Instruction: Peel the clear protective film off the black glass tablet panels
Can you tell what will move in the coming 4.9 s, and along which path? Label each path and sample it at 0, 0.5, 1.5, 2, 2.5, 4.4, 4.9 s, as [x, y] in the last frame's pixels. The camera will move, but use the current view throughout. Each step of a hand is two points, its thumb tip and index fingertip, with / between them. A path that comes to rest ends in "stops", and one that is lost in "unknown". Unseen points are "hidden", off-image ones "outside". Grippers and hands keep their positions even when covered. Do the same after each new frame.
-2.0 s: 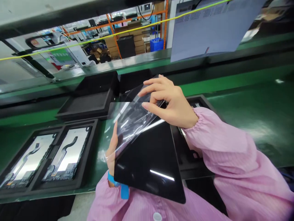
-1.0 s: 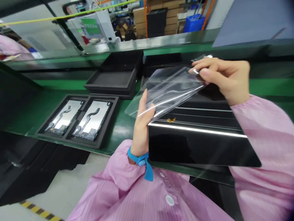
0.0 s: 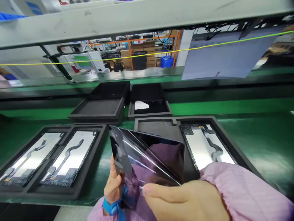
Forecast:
black glass tablet panel with clear film: [149, 167] [150, 165] hidden hidden hidden [75, 150] [71, 153]
black foam tray: [102, 103] [102, 103] [91, 107] [90, 115] [47, 156] [61, 151] [61, 151]
left hand: [119, 173]/[111, 155] [120, 167]/[116, 151] unknown

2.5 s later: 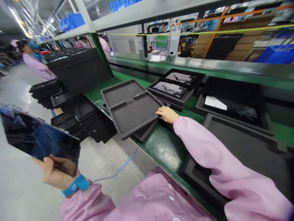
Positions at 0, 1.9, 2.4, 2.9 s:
black glass tablet panel with clear film: [44, 139] [143, 112] stops
left hand: [65, 141]/[50, 129] [140, 108]/[139, 104] [148, 118]/[148, 112] unknown

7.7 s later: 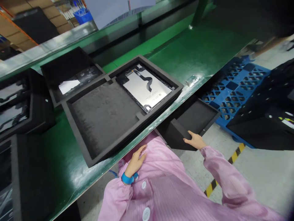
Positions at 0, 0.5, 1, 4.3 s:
black glass tablet panel with clear film: [146, 85] [146, 85] [146, 85] [106, 102]
black foam tray: [192, 121] [223, 130] [279, 147] [94, 63]
left hand: [146, 153]/[147, 146] [150, 154]/[152, 147] [154, 156]/[155, 148] [36, 109]/[53, 103]

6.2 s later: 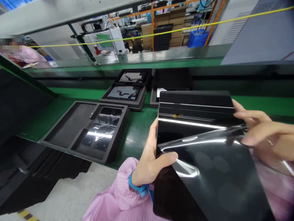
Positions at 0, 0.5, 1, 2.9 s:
black glass tablet panel with clear film: [202, 157] [203, 148] [184, 143] [177, 149]
left hand: [180, 152]/[164, 113] [180, 156]/[161, 110] [160, 135]/[151, 112] [160, 136]/[157, 121]

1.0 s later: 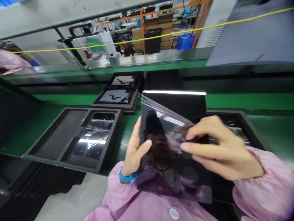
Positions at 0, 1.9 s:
black glass tablet panel with clear film: [175, 144] [171, 150]
left hand: [152, 138]/[143, 115] [153, 138]/[150, 123]
right hand: [197, 151]/[185, 150] [186, 110]/[198, 120]

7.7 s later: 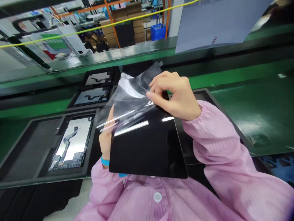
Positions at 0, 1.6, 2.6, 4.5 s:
black glass tablet panel with clear film: [146, 138] [162, 130] [156, 135] [135, 140]
left hand: [119, 117]/[115, 104] [111, 116]/[107, 102] [111, 118]/[101, 100] [114, 133]/[105, 125]
right hand: [146, 94]/[161, 102] [146, 85]/[154, 90] [146, 87]/[159, 93] [136, 126]/[124, 121]

